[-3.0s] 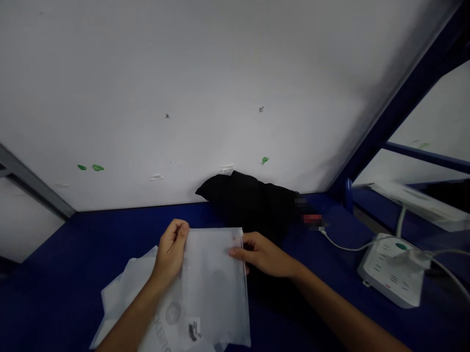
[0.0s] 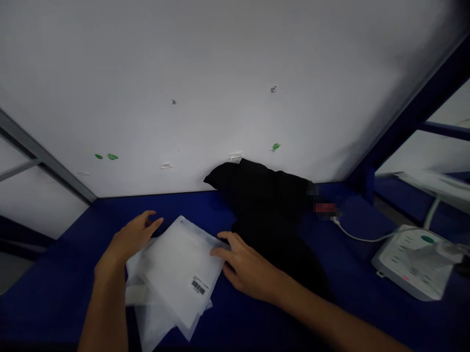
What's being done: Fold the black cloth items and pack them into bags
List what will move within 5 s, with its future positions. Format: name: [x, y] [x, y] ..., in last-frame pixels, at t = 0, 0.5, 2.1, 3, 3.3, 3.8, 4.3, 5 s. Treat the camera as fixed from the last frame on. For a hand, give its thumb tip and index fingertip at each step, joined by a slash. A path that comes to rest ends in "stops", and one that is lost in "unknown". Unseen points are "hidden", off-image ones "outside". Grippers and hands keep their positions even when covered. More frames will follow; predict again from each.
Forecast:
frosted zip bag with barcode label: [182, 271] [181, 265] hidden [170, 280] [172, 277] [167, 257] [157, 248] [157, 248]
stack of frosted plastic bags: [160, 298] [165, 295] hidden [174, 284] [174, 280] [167, 262] [156, 255] [156, 255]
black cloth garment: [281, 256] [281, 256] [281, 256] [281, 256] [281, 256] [281, 256] [288, 255] [256, 248]
left hand: [162, 218]/[155, 215] [167, 231]/[164, 223] unknown
right hand: [225, 266]/[210, 254] [223, 270]/[212, 268] [218, 289]/[209, 264] [202, 328]/[197, 264] [196, 311]/[199, 264] [198, 290]/[203, 261] [269, 196]/[266, 199] [265, 250]/[263, 233]

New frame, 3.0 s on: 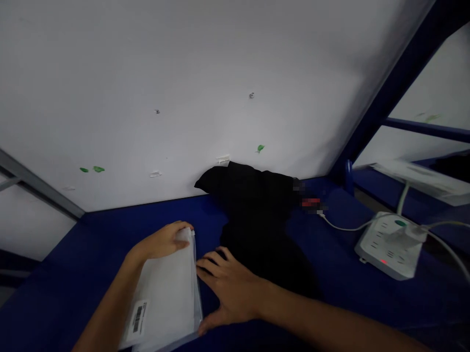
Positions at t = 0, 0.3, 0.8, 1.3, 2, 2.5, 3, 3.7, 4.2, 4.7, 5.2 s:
frosted zip bag with barcode label: [165, 291] [167, 289] [161, 268] [151, 259] stops
stack of frosted plastic bags: [169, 295] [169, 291] [161, 273] [150, 266] stops
black cloth garment: [268, 256] [268, 256] [268, 256] [275, 251] [246, 249] [242, 253] [226, 236] [219, 219] [228, 213] [228, 201] [228, 201]
left hand: [188, 241]/[193, 230] [195, 232]/[194, 227] [190, 222]/[197, 213] [248, 245]/[245, 221] [216, 225]/[215, 224] [228, 253]/[234, 215] unknown
right hand: [199, 336]/[191, 271] [191, 319]/[193, 271] [193, 298]/[198, 268] [255, 197]/[253, 200] [255, 250]/[254, 233] [235, 220]/[238, 223] [233, 229]/[234, 211] [259, 217]/[255, 211] [274, 183]/[276, 178] [243, 234]/[241, 230] [246, 214]/[245, 215]

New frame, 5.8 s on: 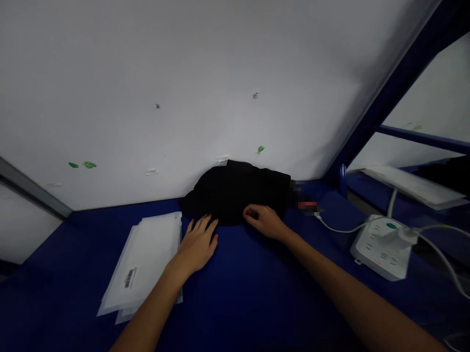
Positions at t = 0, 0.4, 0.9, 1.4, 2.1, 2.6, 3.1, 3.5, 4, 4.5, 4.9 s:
black cloth garment: [228, 200] [228, 200] [234, 199] [238, 197] [296, 274] [297, 266] [249, 272] [257, 270] [252, 274] [234, 286] [231, 289]
left hand: [217, 234]/[219, 219] [217, 234]/[219, 219] [217, 234]/[219, 219] [218, 234]/[220, 218] [241, 261]/[238, 223] [260, 316]/[266, 269] [233, 257]/[232, 228] [261, 296]/[261, 250] [263, 299]/[259, 251] [236, 239]/[237, 230] [240, 247]/[229, 215]
right hand: [246, 216]/[244, 217] [246, 217]/[244, 219] [265, 195]/[270, 183] [266, 211]/[265, 210] [306, 262]/[300, 241] [285, 224]/[270, 207] [279, 242]/[260, 216] [277, 239]/[271, 230] [264, 236]/[255, 220] [257, 270]/[239, 251] [252, 273]/[244, 266]

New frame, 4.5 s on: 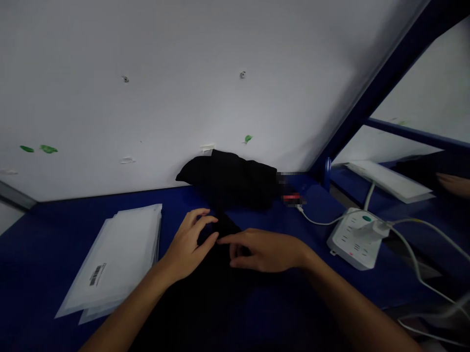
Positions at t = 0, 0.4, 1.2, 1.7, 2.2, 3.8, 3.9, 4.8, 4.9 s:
black cloth garment: [206, 284] [203, 285] [209, 273] [216, 250] [222, 247] [227, 250] [227, 249] [226, 244] [226, 244]
left hand: [214, 233]/[216, 223] [219, 240]/[210, 208] [210, 232]/[207, 213] [214, 232]/[218, 237] [216, 233]/[213, 241] [207, 229]/[208, 219] [207, 227]/[207, 218] [157, 226]/[156, 219] [156, 230]/[158, 218]
right hand: [232, 265]/[216, 246] [227, 268]/[220, 260] [239, 237]/[233, 221] [221, 241]/[212, 225] [224, 229]/[232, 218] [214, 246]/[217, 218] [214, 245]/[218, 214] [216, 238]/[220, 203] [216, 238]/[220, 203]

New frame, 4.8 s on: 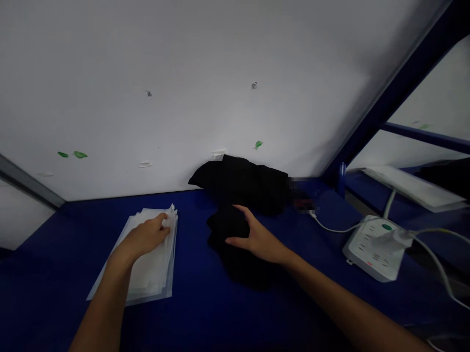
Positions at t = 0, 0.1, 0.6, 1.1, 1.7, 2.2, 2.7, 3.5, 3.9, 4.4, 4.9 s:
frosted zip bag with barcode label: [142, 256] [142, 255] [193, 222] [200, 247] [200, 237] [212, 240] [212, 249] [212, 259] [215, 263] [208, 305] [198, 270]
black cloth garment: [239, 246] [238, 246] [247, 233] [250, 224] [249, 229] [251, 240] [256, 253] [257, 261] [258, 263] [254, 273] [253, 287]
left hand: [171, 226]/[171, 220] [171, 230]/[172, 219] [207, 225]/[216, 216] [215, 233]/[217, 239] [214, 234]/[213, 241] [227, 237]/[221, 245] [231, 241]/[227, 249] [229, 247]/[223, 243] [218, 229]/[214, 228] [225, 233]/[226, 238] [188, 205]/[189, 208]
right hand: [228, 240]/[231, 206] [229, 240]/[232, 206] [246, 227]/[241, 204] [245, 213]/[246, 199] [240, 218]/[248, 192] [238, 223]/[238, 194] [232, 226]/[227, 225] [231, 234]/[223, 235] [231, 235]/[226, 236] [224, 244]/[216, 248] [218, 269]/[227, 286]

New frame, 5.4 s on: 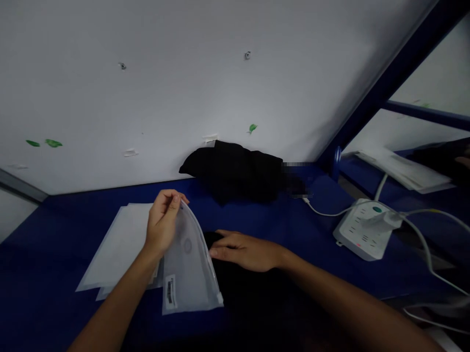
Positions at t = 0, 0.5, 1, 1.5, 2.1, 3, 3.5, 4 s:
frosted zip bag with barcode label: [188, 262] [191, 276] [194, 252] [198, 232] [204, 207] [202, 201] [209, 192] [208, 198]
black cloth garment: [246, 274] [245, 275] [245, 265] [245, 257] [246, 249] [246, 248] [238, 232] [241, 233]
left hand: [180, 193]/[183, 199] [192, 206]/[195, 206] [205, 216]/[200, 217] [216, 228]/[207, 224] [190, 215]/[189, 210] [209, 229]/[225, 215] [209, 229]/[221, 211] [215, 235]/[221, 224]
right hand: [210, 255]/[204, 269] [210, 259]/[201, 262] [213, 245]/[206, 248] [218, 229]/[216, 238] [222, 217]/[219, 224] [227, 234]/[213, 214] [231, 207]/[226, 195] [238, 220]/[229, 201]

